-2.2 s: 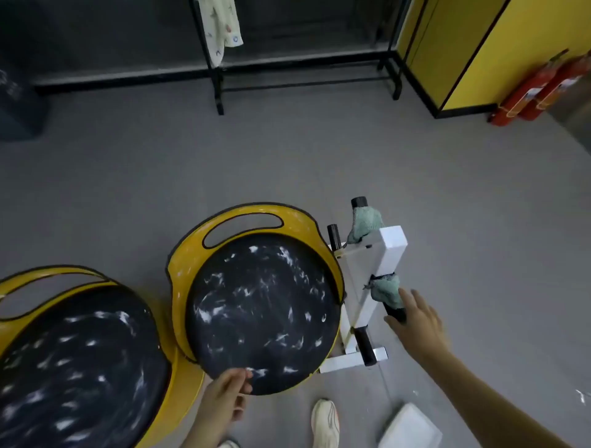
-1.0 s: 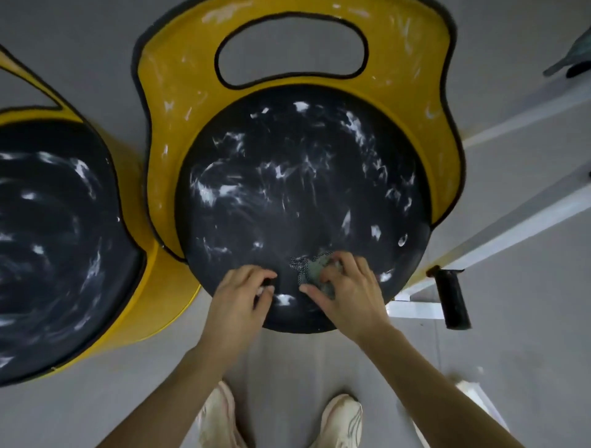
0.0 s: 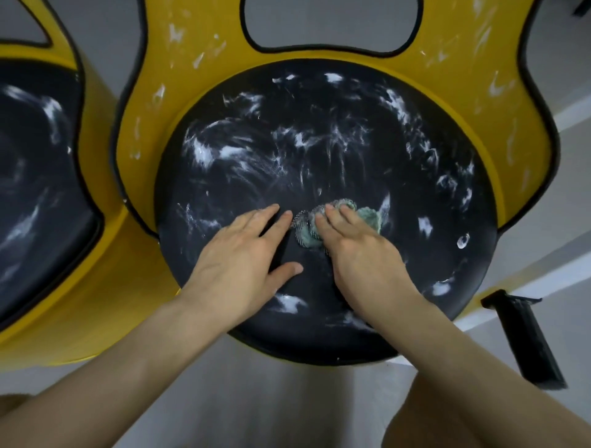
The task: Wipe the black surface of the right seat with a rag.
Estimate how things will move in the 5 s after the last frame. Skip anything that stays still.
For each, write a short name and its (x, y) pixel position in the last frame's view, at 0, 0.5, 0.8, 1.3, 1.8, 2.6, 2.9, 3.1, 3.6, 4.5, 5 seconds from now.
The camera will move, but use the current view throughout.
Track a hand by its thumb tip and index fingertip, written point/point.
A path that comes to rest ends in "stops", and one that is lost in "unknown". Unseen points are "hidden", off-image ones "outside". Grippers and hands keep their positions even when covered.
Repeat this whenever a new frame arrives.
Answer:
green rag with mesh edge: (334, 223) (308, 237) (294, 230) (259, 216) (267, 210) (257, 211) (245, 243) (238, 218) (201, 195) (210, 198) (212, 189)
left hand: (304, 260)/(289, 201) (252, 263)/(233, 199) (246, 283)/(227, 209) (246, 281)/(210, 201) (249, 279)/(212, 197) (227, 279)/(183, 199) (221, 273)/(173, 196) (221, 268)/(170, 191) (206, 264)/(143, 196) (211, 269)/(151, 193) (211, 267)/(153, 200)
right hand: (346, 264)/(330, 224) (318, 265)/(295, 236) (300, 247)/(271, 216) (257, 240)/(232, 196) (278, 243)/(257, 207) (261, 234)/(231, 196) (252, 289)/(226, 230) (239, 263)/(224, 211) (195, 214)/(164, 174) (201, 222)/(173, 180) (214, 201)/(184, 168)

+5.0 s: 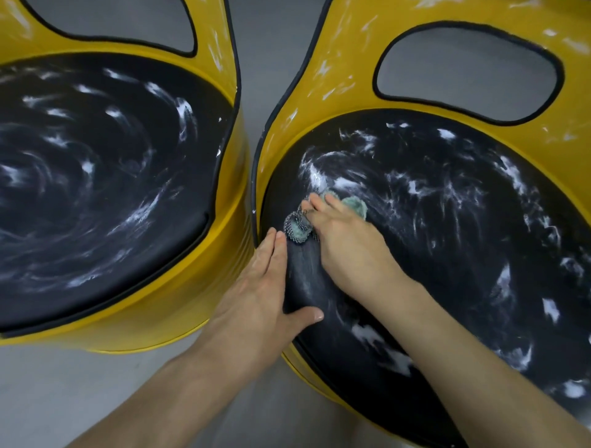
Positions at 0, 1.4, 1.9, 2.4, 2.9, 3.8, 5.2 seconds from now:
green rag with mesh edge: (323, 216) (331, 272) (339, 281) (335, 284) (331, 289) (333, 268) (342, 235)
left hand: (324, 300)/(280, 217) (329, 305)/(278, 223) (328, 308)/(279, 222) (326, 308)/(277, 225) (324, 314)/(277, 224) (322, 305)/(278, 220) (328, 266)/(293, 199)
right hand: (328, 230)/(305, 190) (333, 328)/(310, 275) (338, 321)/(312, 279) (340, 328)/(311, 287) (334, 323)/(307, 287) (334, 309)/(310, 266) (340, 266)/(323, 221)

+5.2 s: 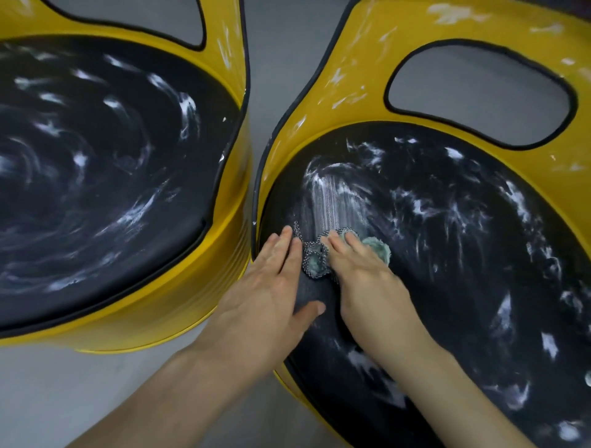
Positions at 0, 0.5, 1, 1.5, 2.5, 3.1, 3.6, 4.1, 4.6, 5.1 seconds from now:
green rag with mesh edge: (344, 254) (335, 222) (319, 159) (341, 233) (370, 291) (369, 294) (353, 239) (379, 191) (403, 273) (399, 236)
left hand: (328, 288)/(296, 214) (329, 280)/(300, 214) (327, 278)/(297, 212) (330, 275)/(306, 214) (340, 300)/(323, 216) (337, 299)/(316, 208) (335, 299)/(315, 213) (350, 290)/(336, 211) (371, 268)/(357, 194) (362, 263)/(341, 191)
right hand: (339, 285)/(325, 238) (339, 238)/(317, 199) (321, 170)/(310, 137) (329, 263)/(316, 216) (370, 329)/(337, 285) (359, 346)/(337, 287) (359, 267)/(333, 232) (388, 205)/(368, 167) (392, 310)/(389, 266) (400, 272)/(388, 227)

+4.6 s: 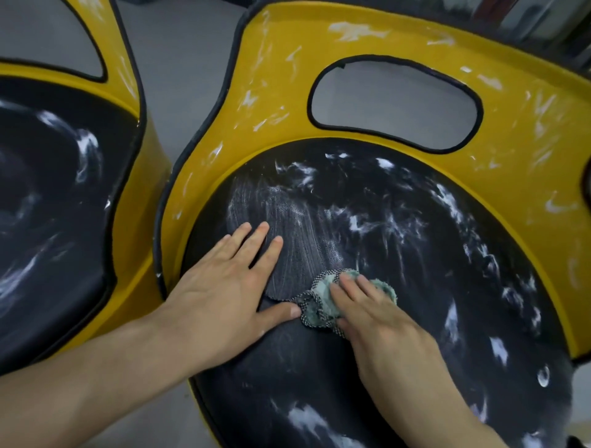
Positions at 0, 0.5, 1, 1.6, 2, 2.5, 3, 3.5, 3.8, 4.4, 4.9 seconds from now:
green rag with mesh edge: (346, 298) (337, 259) (294, 220) (345, 286) (348, 206) (328, 213) (324, 427) (333, 439) (287, 352) (299, 312) (311, 304)
left hand: (305, 304)/(283, 221) (296, 299)/(267, 220) (291, 298)/(260, 221) (293, 305)/(270, 222) (301, 299)/(274, 222) (284, 319)/(270, 239) outside/(268, 331) outside/(272, 332) outside/(263, 327) (291, 435)/(258, 306) (293, 430)/(250, 299)
right hand: (340, 342)/(331, 294) (344, 297)/(325, 250) (293, 240)/(278, 211) (355, 334)/(334, 282) (357, 227)/(344, 208) (338, 227)/(326, 213) outside/(294, 419) outside/(310, 428) (276, 431)/(270, 344) (302, 342)/(283, 288) (320, 333)/(298, 286)

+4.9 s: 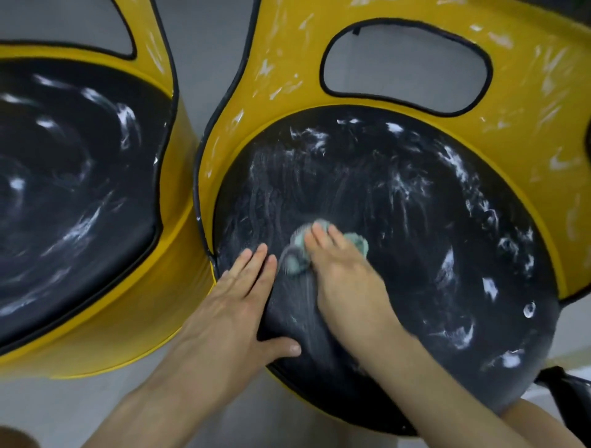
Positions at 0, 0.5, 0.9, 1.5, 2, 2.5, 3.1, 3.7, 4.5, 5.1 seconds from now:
green rag with mesh edge: (323, 247) (358, 340) (362, 326) (375, 338) (373, 341) (364, 330) (356, 312) (402, 330) (383, 277) (401, 312)
left hand: (309, 333)/(273, 236) (312, 336)/(281, 240) (322, 339)/(296, 243) (334, 352)/(308, 256) (329, 357)/(310, 261) (348, 373)/(315, 256) (343, 349)/(323, 257) (355, 364)/(335, 262) (356, 349)/(337, 251) (373, 343)/(349, 245)
right hand: (331, 268)/(312, 233) (378, 373)/(342, 327) (371, 362)/(344, 317) (393, 378)/(360, 329) (389, 378)/(356, 329) (386, 368)/(351, 325) (373, 344)/(343, 301) (364, 388)/(380, 303) (374, 309)/(362, 255) (400, 350)/(385, 299)

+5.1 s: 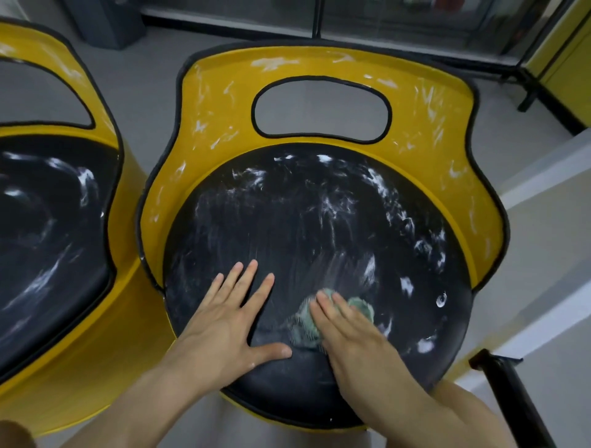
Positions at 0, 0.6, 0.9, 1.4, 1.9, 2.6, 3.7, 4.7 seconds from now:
green rag with mesh edge: (331, 318) (326, 260) (323, 248) (320, 270) (319, 269) (320, 240) (332, 236) (331, 257)
left hand: (294, 346)/(273, 265) (300, 308)/(285, 237) (301, 298)/(285, 229) (293, 288)/(277, 222) (293, 282)/(276, 216) (301, 270)/(280, 210) (330, 260)/(305, 202) (297, 254)/(282, 198)
right hand: (332, 352)/(316, 308) (324, 282)/(320, 253) (329, 263)/(315, 242) (323, 293)/(310, 261) (317, 289)/(310, 260) (323, 258)/(315, 233) (330, 252)/(325, 228) (323, 281)/(315, 253)

